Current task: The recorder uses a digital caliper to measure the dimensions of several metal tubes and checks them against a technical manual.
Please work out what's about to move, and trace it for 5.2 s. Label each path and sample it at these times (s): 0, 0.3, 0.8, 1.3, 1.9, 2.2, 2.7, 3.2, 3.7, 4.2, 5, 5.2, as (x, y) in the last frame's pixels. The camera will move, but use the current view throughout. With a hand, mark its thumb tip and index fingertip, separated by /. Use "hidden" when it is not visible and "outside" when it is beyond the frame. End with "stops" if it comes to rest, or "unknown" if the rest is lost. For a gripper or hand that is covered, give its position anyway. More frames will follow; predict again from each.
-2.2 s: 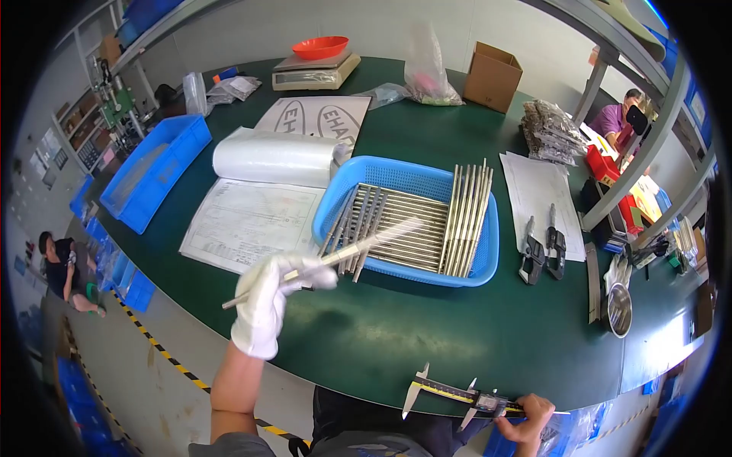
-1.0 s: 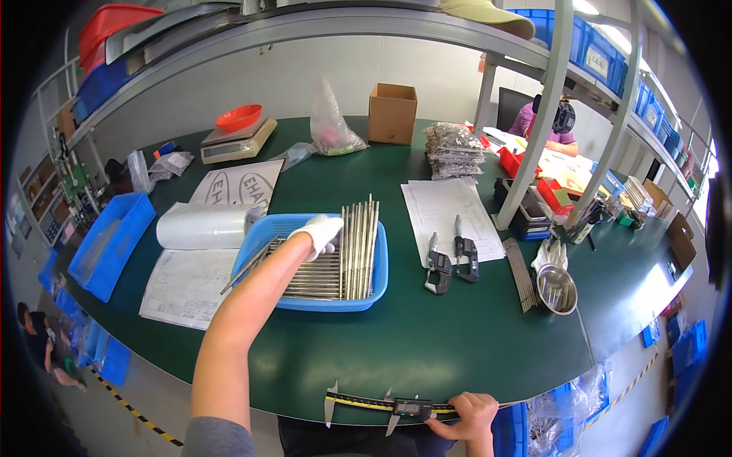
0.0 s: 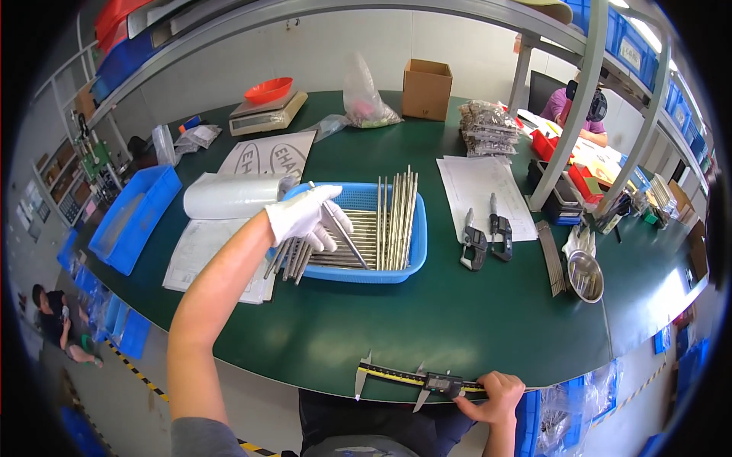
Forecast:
digital caliper: (432, 383) (435, 384) (435, 401) (432, 401) (518, 363) (535, 359) (508, 334) (534, 340) (473, 334) (495, 342) (437, 391) (433, 389)
steel tube: (340, 226) (325, 238) (390, 340) (387, 348) (324, 319) (377, 320) (428, 396) (425, 393) (397, 361) (395, 347) (390, 338) (389, 338)
left hand: (338, 189)/(347, 231) (287, 201)/(315, 235) (347, 316)/(380, 334) (359, 326)/(384, 342) (340, 325)/(341, 337) (389, 327)/(372, 334) (439, 401)/(431, 402) (411, 378)/(439, 385) (380, 311)/(420, 366) (359, 296)/(397, 343) (368, 305)/(404, 338) (370, 305)/(404, 338)
right hand: (456, 393)/(483, 388) (455, 394)/(485, 387) (458, 417)/(491, 407) (449, 415)/(484, 405) (513, 396)/(536, 397) (530, 390)/(542, 398) (493, 379)/(493, 380) (502, 379)/(503, 385) (459, 373)/(459, 382) (492, 377)/(497, 382) (459, 404)/(492, 399) (455, 402)/(489, 396)

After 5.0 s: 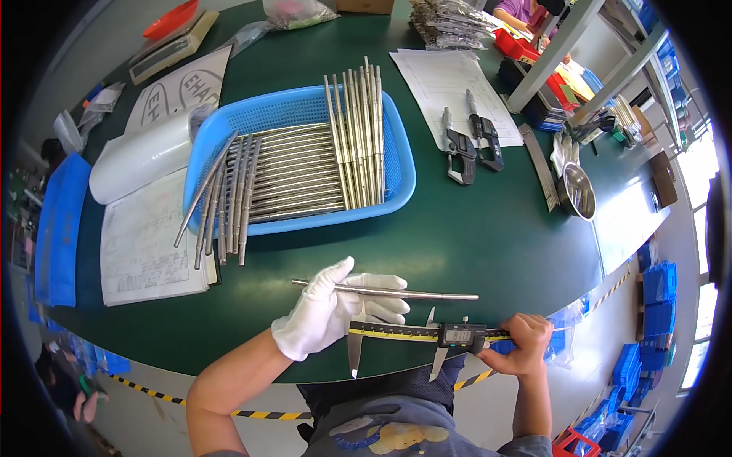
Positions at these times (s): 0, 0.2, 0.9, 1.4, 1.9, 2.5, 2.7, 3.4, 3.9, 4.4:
digital caliper: (446, 335) (441, 332) (437, 332) (434, 332) stops
right hand: (475, 347)/(507, 335) (469, 344)/(504, 333) (466, 344)/(501, 332) (466, 344)/(500, 332) (477, 343)/(498, 330) (470, 345)/(497, 329) (471, 343)/(498, 330) (472, 344)/(501, 331) (478, 342)/(494, 327) (474, 343)/(492, 327)

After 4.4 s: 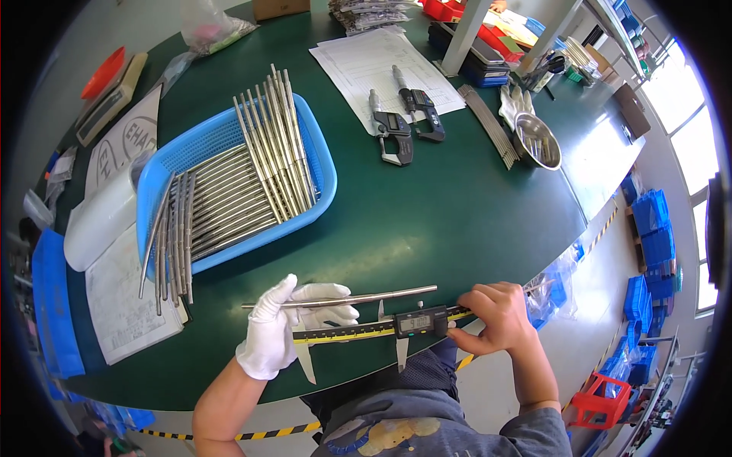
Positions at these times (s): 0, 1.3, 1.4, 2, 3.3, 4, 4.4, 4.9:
digital caliper: (403, 324) (461, 294) (470, 276) (479, 219) (449, 233) (453, 234) (475, 230) (429, 332)
steel tube: (341, 300) (344, 294) (339, 296) (138, 276) hidden hidden hidden hidden
steel tube: hidden hidden hidden hidden hidden (200, 198) (239, 265) (339, 314)
left hand: (288, 274)/(343, 295) (304, 276)/(351, 290) (309, 279)/(351, 293) (140, 282)/(151, 277) (242, 120)/(242, 136) (177, 153)/(209, 195) (165, 245)/(235, 252) (298, 308)/(342, 300)
right hand: (451, 327)/(466, 307) (463, 318)/(496, 297) (473, 304)/(502, 289) (489, 255)/(503, 260) (465, 269)/(490, 267) (467, 266)/(492, 264) (485, 266)/(505, 266) (458, 345)/(487, 320)

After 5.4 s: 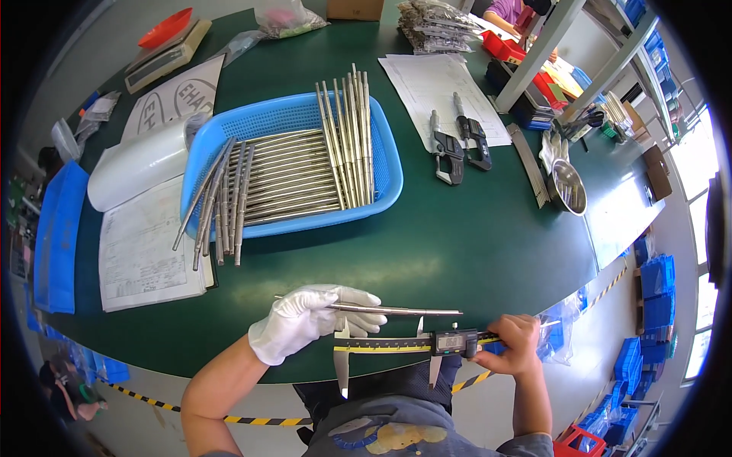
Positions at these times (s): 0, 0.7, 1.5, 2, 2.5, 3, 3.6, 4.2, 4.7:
digital caliper: (439, 343) (434, 345) (439, 343) (438, 343) (429, 342) (496, 298) (460, 286) (413, 286) (391, 290)
steel tube: (369, 310) (371, 313) (369, 314) (368, 316) (376, 311) (365, 299) (380, 278) (357, 275) (343, 278)
left hand: (333, 296)/(374, 303) (333, 300)/(374, 307) (343, 306)/(382, 310) (343, 309)/(382, 313) (336, 306)/(375, 308) (357, 288)/(390, 292) (356, 257)/(389, 274) (350, 253)/(380, 273) (341, 253)/(372, 268)
right hand: (465, 357)/(492, 337) (462, 358)/(487, 336) (471, 351)/(486, 334) (471, 352)/(485, 334) (469, 350)/(482, 331) (503, 319)/(514, 304) (487, 299)/(505, 280) (425, 300)/(421, 266) (385, 308)/(391, 273)

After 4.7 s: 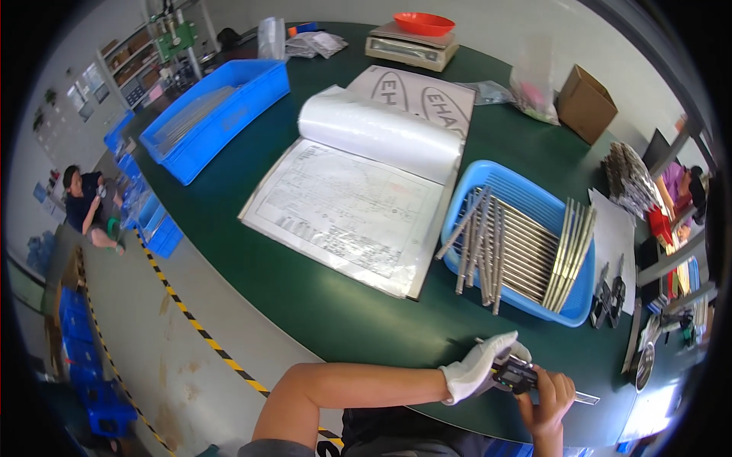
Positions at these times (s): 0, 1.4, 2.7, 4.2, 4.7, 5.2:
digital caliper: (528, 379) (584, 381) (563, 380) (554, 377) (549, 379) (528, 389)
steel tube: (500, 352) (477, 230) hidden hidden hidden hidden
bunch of steel tubes: (480, 243) (480, 243) (501, 226) (514, 217) (524, 259) (516, 250)
left hand: (512, 333)/(525, 357) (465, 223)/(465, 238) (490, 222)/(463, 165) (513, 194)/(507, 205) (487, 288)/(501, 269) (473, 288)/(489, 284)
right hand: (515, 390)/(537, 368) (575, 387)/(597, 372) (553, 389)/(574, 374) (545, 384)/(561, 371) (533, 386)/(551, 372) (511, 400)/(527, 381)

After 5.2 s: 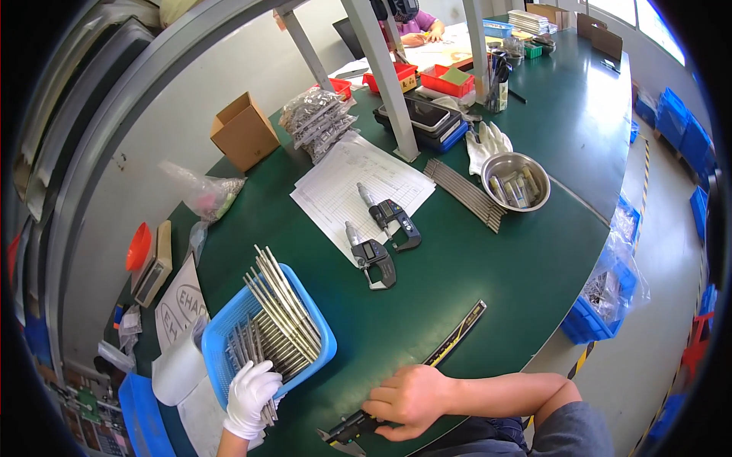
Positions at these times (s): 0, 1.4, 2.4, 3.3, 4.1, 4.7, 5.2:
digital caliper: (389, 402) (386, 375) (396, 380) (412, 382) (421, 372) (398, 374) (393, 373)
bunch of steel tubes: (252, 363) (262, 339) stops
blue plastic basket of tubes: (269, 337) (282, 303) stops
technical manual with plastic sleeves: (186, 377) (186, 377) (196, 385) (210, 373) (234, 390) (226, 399) (212, 414)
left hand: (280, 395)/(276, 388) (315, 349)/(299, 327) (229, 393)/(214, 385) (173, 388)/(174, 384) (179, 394)/(194, 399) (235, 416)/(227, 410) (283, 404)/(252, 381)
right hand: (381, 426)/(371, 406) (383, 393)/(377, 375) (402, 392)/(395, 378) (413, 390)/(406, 373) (421, 386)/(424, 365) (403, 386)/(400, 370) (399, 384)/(393, 367)

